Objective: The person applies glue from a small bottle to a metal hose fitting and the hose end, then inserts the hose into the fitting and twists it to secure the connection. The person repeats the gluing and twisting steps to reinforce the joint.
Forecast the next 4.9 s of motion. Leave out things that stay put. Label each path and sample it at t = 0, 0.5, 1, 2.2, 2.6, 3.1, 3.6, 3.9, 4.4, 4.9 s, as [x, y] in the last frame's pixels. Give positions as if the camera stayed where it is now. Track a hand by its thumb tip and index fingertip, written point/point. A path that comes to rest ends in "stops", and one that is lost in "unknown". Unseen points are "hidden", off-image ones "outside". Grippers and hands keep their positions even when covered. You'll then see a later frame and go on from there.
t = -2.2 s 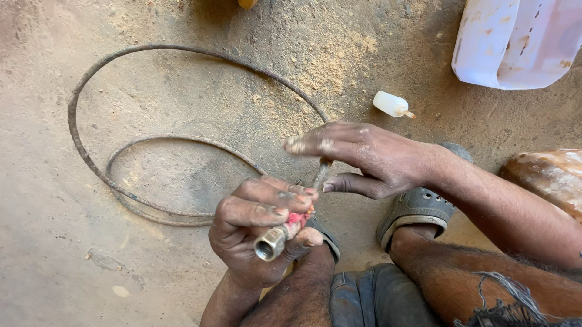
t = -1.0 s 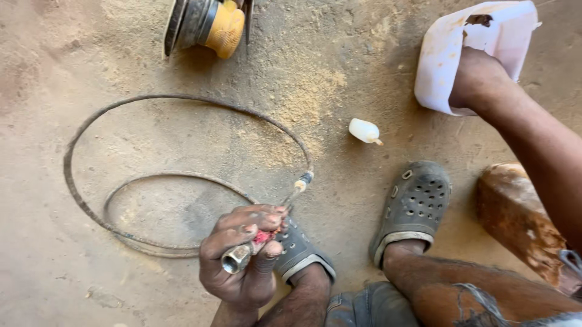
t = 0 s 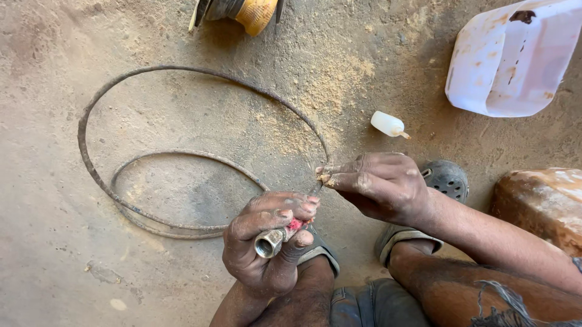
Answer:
coiled hose with metal fitting: [322, 180] [319, 171] [325, 184] [330, 184] [328, 184] [329, 179] [337, 191] [341, 166] [342, 168] [313, 166]
left hand: [307, 235]/[282, 216] [284, 233]/[256, 212] [310, 238]/[285, 220] [346, 247]/[313, 227] [331, 245]/[304, 225] [343, 253]/[314, 231] [367, 265]/[352, 247] [392, 269]/[399, 263] [394, 271]/[399, 265] [309, 262]/[286, 247]
right hand: [339, 188]/[336, 180] [330, 196]/[331, 162] [335, 200]/[318, 187] [306, 171]/[296, 151] [306, 200]/[296, 139] [332, 211]/[295, 165] [328, 197]/[296, 178] [342, 196]/[349, 146] [347, 195]/[342, 179] [349, 195]/[351, 186]

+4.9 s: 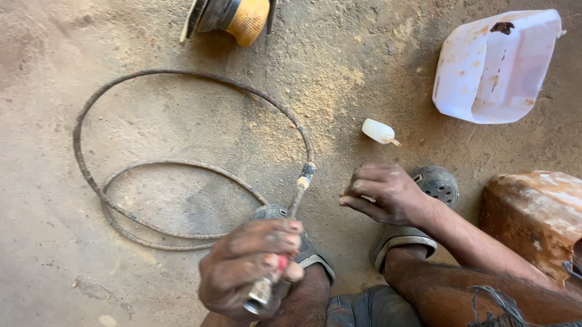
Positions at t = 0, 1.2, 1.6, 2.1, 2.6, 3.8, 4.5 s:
coiled hose with metal fitting: [306, 174] [313, 168] [312, 168] [314, 167] [313, 166] [309, 160] [310, 158]
small white glue bottle: [378, 132] [389, 169] [400, 183] [396, 196] [396, 197] [405, 187] [402, 188]
left hand: [305, 271]/[281, 256] [311, 249]/[284, 235] [313, 247]/[286, 234] [315, 250]/[288, 234] [320, 251]/[291, 235] [320, 250]/[270, 234] [317, 247]/[267, 229]
right hand: [343, 202]/[344, 192] [384, 182]/[392, 150] [398, 198]/[418, 168] [397, 208]/[407, 179] [399, 207]/[413, 179] [404, 202]/[427, 170] [399, 203]/[426, 171]

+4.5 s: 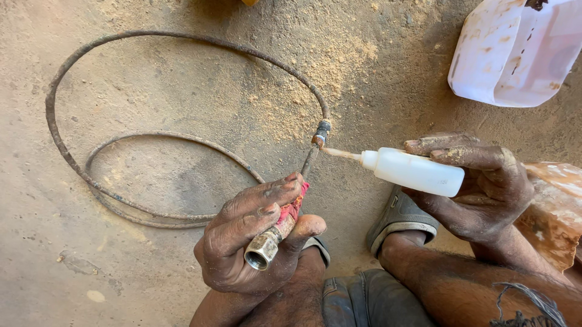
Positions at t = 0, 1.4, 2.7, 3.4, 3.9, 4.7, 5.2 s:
coiled hose with metal fitting: [321, 133] [321, 133] [328, 155] [331, 155] [330, 154] [306, 107] [305, 97]
small white glue bottle: [415, 172] [424, 171] [410, 146] [414, 142] [432, 129] [440, 146] [456, 136]
left hand: [323, 230]/[271, 208] [324, 229]/[273, 207] [383, 258]/[396, 241] [390, 262]/[401, 242] [390, 258]/[399, 242] [343, 118]/[294, 102] [346, 108]/[289, 97]
right hand: [409, 188]/[443, 155] [418, 188]/[453, 154] [414, 164]/[442, 119] [417, 158]/[442, 121] [434, 145]/[458, 103] [417, 157]/[466, 133] [441, 150]/[490, 121]

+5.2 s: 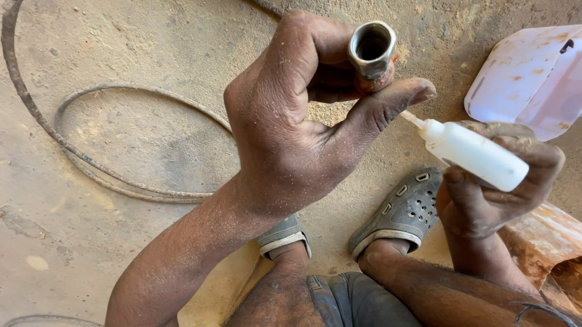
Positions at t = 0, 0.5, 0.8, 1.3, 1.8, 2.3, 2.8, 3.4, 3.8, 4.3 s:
coiled hose with metal fitting: [374, 77] [356, 121] [337, 146] [342, 142] [326, 130] [274, 110] [268, 108] [296, 107] [335, 118] [344, 120]
small white glue bottle: [475, 154] [418, 134] [410, 116] [408, 110] stops
left hand: [415, 98]/[358, 72] [380, 223]/[375, 208] [359, 250]/[365, 240] [359, 238]/[357, 234] [313, 216]/[304, 215] [194, 189]/[166, 176] [185, 187]/[156, 173] [233, 189]/[205, 177] [348, 216]/[345, 219] [368, 235]/[369, 222]
right hand: [459, 165]/[510, 145] [412, 141]/[443, 121] [400, 108]/[421, 96] [388, 117]/[432, 81] [493, 140]/[507, 133] [492, 71]/[496, 70] [477, 70]/[484, 68] [484, 94]/[490, 91] [506, 130]/[523, 127] [430, 114]/[445, 113]

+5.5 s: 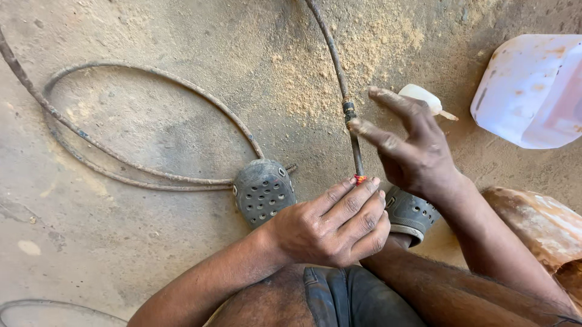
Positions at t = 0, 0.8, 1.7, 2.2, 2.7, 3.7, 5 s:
coiled hose with metal fitting: [350, 114] [353, 110] [313, 91] [332, 86] [333, 78] [371, 88] [365, 96]
left hand: [379, 227]/[376, 213] [380, 233]/[382, 224] [264, 198]/[234, 192] [288, 195]/[261, 189] [285, 207]/[236, 183] [329, 220]/[289, 192] [361, 210]/[349, 203]
right hand: [379, 129]/[359, 123] [348, 145]/[363, 116] [533, 89]/[539, 78] [482, 107]/[484, 100] [526, 112]/[528, 101] [375, 117]/[393, 121] [411, 130]/[428, 122]

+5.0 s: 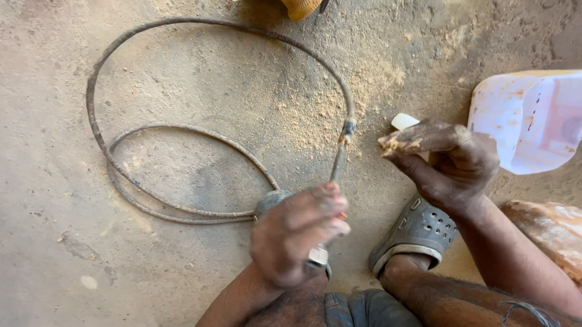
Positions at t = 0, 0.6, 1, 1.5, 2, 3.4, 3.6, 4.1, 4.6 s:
coiled hose with metal fitting: [347, 131] [344, 147] [348, 152] [352, 144] [356, 161] [329, 167] [333, 173] [331, 188] [326, 188]
left hand: [358, 227]/[343, 221] [383, 240]/[377, 223] [381, 250]/[378, 223] [401, 253]/[395, 237] [388, 262]/[393, 253] [307, 233]/[272, 206] [327, 254]/[304, 223] [330, 269]/[334, 261] [324, 268]/[324, 262]
right hand: [399, 154]/[412, 146] [366, 161]/[360, 159] [370, 147]/[363, 150] [395, 156]/[401, 141] [346, 185]/[354, 157] [322, 181]/[317, 149] [329, 191]/[320, 167] [331, 203]/[314, 179] [323, 206]/[311, 183]

